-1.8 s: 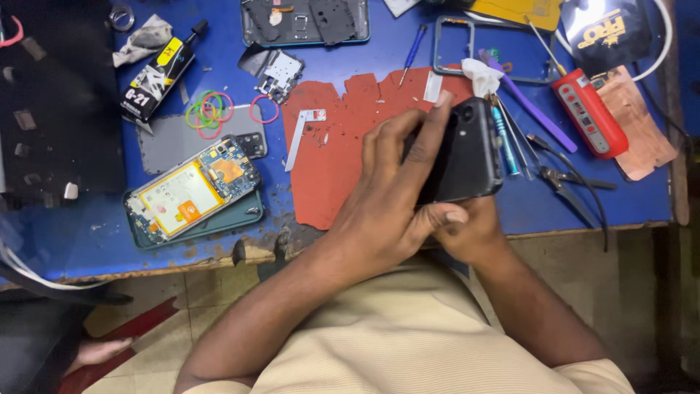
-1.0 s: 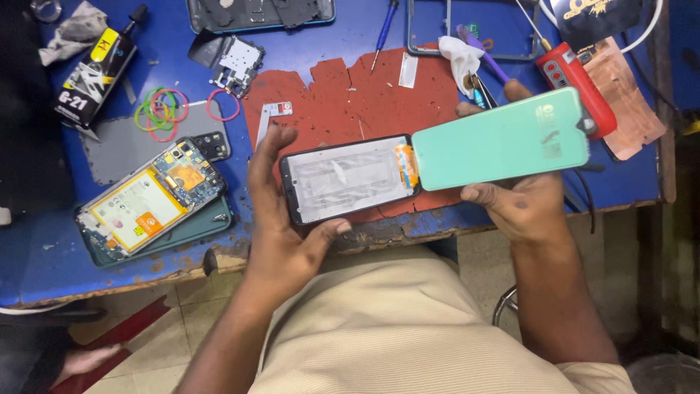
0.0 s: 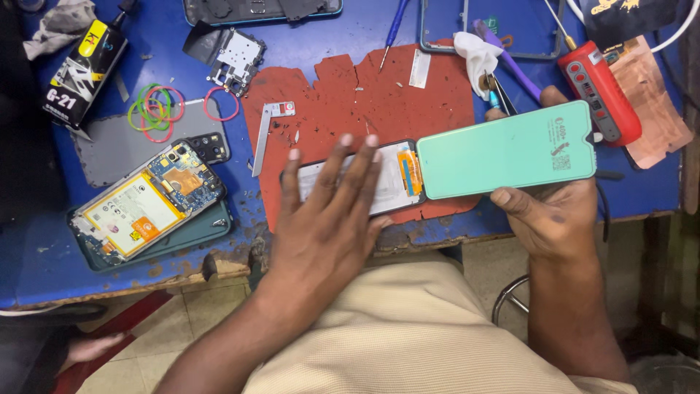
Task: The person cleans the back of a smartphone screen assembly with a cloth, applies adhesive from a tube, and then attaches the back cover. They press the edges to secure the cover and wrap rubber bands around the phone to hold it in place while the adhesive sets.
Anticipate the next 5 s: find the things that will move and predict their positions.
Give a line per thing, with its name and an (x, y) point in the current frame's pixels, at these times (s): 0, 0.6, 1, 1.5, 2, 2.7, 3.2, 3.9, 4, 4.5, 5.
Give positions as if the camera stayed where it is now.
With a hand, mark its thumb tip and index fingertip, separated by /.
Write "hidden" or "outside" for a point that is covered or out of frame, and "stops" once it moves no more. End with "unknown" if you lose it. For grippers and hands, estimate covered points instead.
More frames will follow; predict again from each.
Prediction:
left hand: (384, 223)/(371, 156) (382, 224)/(371, 168) (405, 231)/(412, 202) (405, 222)/(412, 204) (415, 214)/(414, 196) (343, 177)/(336, 167) (412, 207)/(414, 197) (324, 169)/(316, 158) (242, 147)/(241, 151) (313, 203)/(309, 150) (367, 231)/(357, 190)
right hand: (495, 191)/(548, 104) (496, 190)/(549, 101) (493, 189)/(549, 102) (494, 193)/(549, 106) (493, 192)/(549, 106) (491, 194)/(555, 104) (490, 196)/(556, 102) (495, 194)/(554, 107) (501, 194)/(557, 107) (549, 169)/(599, 116) (566, 159)/(611, 121)

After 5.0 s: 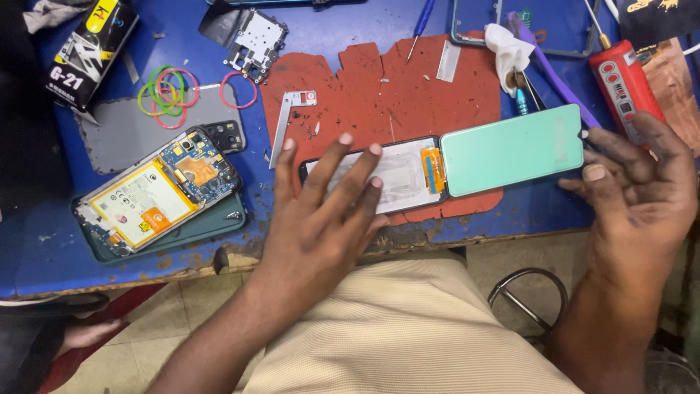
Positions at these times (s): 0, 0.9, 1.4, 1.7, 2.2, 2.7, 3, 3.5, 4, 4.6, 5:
left hand: (381, 226)/(373, 183) (361, 222)/(351, 172) (351, 225)/(340, 179) (351, 225)/(334, 185) (345, 227)/(325, 164) (352, 225)/(333, 161) (352, 224)/(332, 162) (354, 224)/(334, 161) (355, 224)/(332, 161) (354, 221)/(341, 168) (353, 223)/(354, 181)
right hand: (591, 159)/(639, 121) (415, 223)/(412, 196) (370, 237)/(369, 195) (363, 249)/(366, 187) (356, 250)/(361, 185) (345, 248)/(355, 173) (348, 250)/(361, 182) (346, 246)/(352, 172) (350, 248)/(355, 173) (348, 237)/(353, 169) (413, 245)/(423, 225)

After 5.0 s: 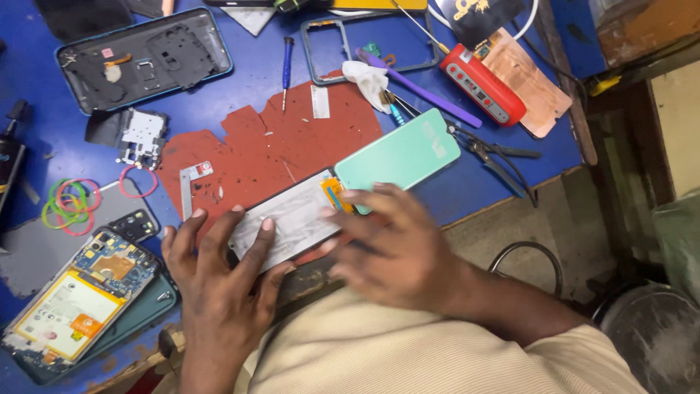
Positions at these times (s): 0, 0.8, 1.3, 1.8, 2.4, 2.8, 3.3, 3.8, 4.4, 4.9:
clear plastic sheet: hidden hidden hidden hidden hidden hidden hidden hidden (454, 180) (547, 211)
red rotary tool with metal tip: (482, 85) (482, 85) (482, 85) (482, 85) (482, 85) (482, 85) (482, 85) (482, 85) (476, 101) (477, 98)
left hand: (285, 266)/(271, 228) (281, 265)/(273, 232) (280, 269)/(287, 241) (279, 270)/(279, 243) (279, 267)/(280, 242) (278, 268)/(278, 242) (279, 269)/(279, 243) (280, 268)/(280, 244) (280, 267)/(280, 243) (302, 272)/(298, 240)
right hand: (340, 270)/(340, 249) (502, 168)/(508, 136) (493, 139)/(494, 129) (466, 184)/(463, 171) (455, 198)/(449, 176) (449, 181)/(444, 158) (448, 186)/(446, 163) (447, 167)/(447, 152) (487, 199)/(482, 186) (565, 224)/(570, 214)

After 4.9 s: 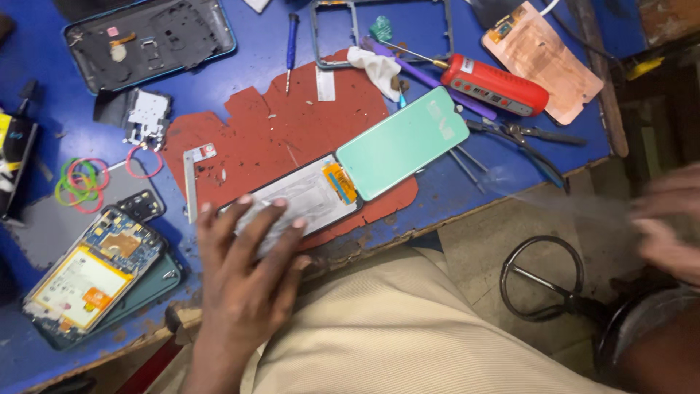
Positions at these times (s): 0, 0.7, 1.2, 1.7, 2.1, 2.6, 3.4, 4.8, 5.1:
silver cutter blade: (190, 185) (190, 185) (189, 202) (191, 114) (210, 253) (241, 205) (290, 129) (243, 198) (258, 163)
clear plastic sheet: (569, 205) (295, 242) (191, 287) (180, 300) (209, 284) (177, 226) outside (13, 184) (13, 184)
left hand: (304, 258)/(300, 225) (270, 256)/(229, 238) (183, 300)/(172, 278) (166, 294)/(143, 258) (195, 276)/(174, 225) (181, 279)/(149, 231) outside (183, 211)/(179, 172) (159, 215)/(113, 165)
right hand: (588, 219)/(595, 209) (353, 132)/(347, 119) (190, 198)/(183, 193) (180, 123)/(186, 109) (232, 251)/(206, 240) (219, 274)/(181, 253) (302, 135)/(288, 123) (225, 213)/(174, 196) (273, 147)/(251, 141)

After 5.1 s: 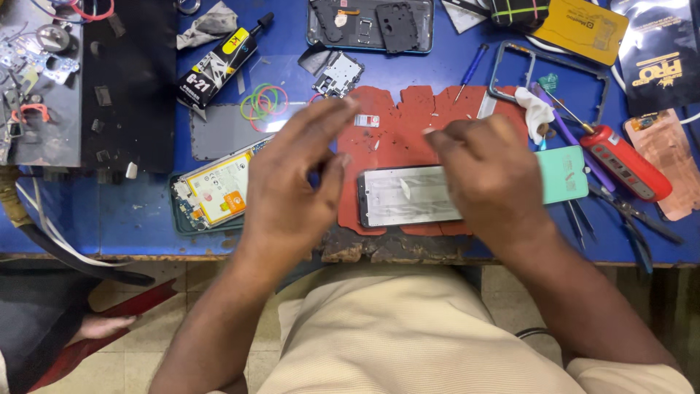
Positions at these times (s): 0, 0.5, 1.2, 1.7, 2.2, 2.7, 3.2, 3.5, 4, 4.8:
silver cutter blade: (425, 151) (446, 120) (430, 126) (436, 126) (424, 149) hidden hidden hidden (471, 116) (483, 115)
clear plastic sheet: (273, 88) (273, 88) (291, 111) (330, 137) (384, 173) (406, 185) (388, 178) (386, 156) (252, 36) (272, 78)
left hand: (341, 159)/(351, 106) (277, 105)/(269, 48) (297, 115)/(286, 75) (266, 72)/(268, 65) (351, 147)/(351, 119) (381, 181)/(400, 145) (374, 182)/(398, 143) (358, 177)/(383, 130) (241, 75)/(247, 48) (370, 244)/(387, 217)
right hand: (440, 144)/(431, 132) (473, 134)/(467, 124) (462, 140)/(448, 125) (463, 141)/(456, 125) (437, 155)/(433, 154) (447, 176)/(451, 164) (418, 197)/(398, 168) (419, 177)/(403, 149) (497, 122)/(490, 115) (418, 191)/(412, 175)

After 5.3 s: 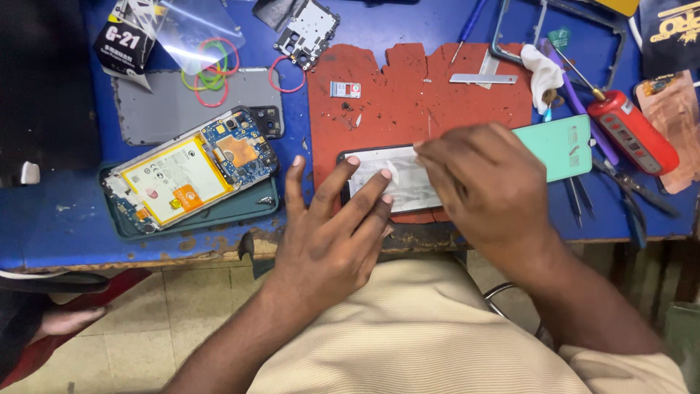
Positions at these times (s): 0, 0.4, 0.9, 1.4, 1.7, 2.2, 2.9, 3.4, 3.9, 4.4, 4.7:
G-21 adhesive tube: (131, 31) (131, 31) (131, 31) (131, 31) (131, 31) (226, 93) (433, 229) (505, 203) (553, 192) (542, 183) (592, 176)
black adhesive tube cap: hidden hidden hidden hidden hidden hidden (255, 285) (415, 220) hidden hidden hidden
left hand: (384, 232)/(384, 204) (386, 233)/(381, 203) (386, 225)/(381, 191) (385, 223)/(381, 181) (265, 165)/(274, 137) outside (419, 263)/(379, 202) (426, 225)/(413, 190) (333, 150)/(338, 165) (293, 104)/(298, 109) (138, 6)/outside
right hand: (418, 163)/(419, 146) (407, 213)/(398, 180) (409, 212)/(399, 185) (415, 210)/(414, 193) (425, 190)/(426, 179) (425, 199)/(428, 192) (534, 220)/(481, 165) (515, 203)/(527, 188) (531, 197)/(535, 175) (525, 189)/(528, 162) (568, 179)/(570, 151)

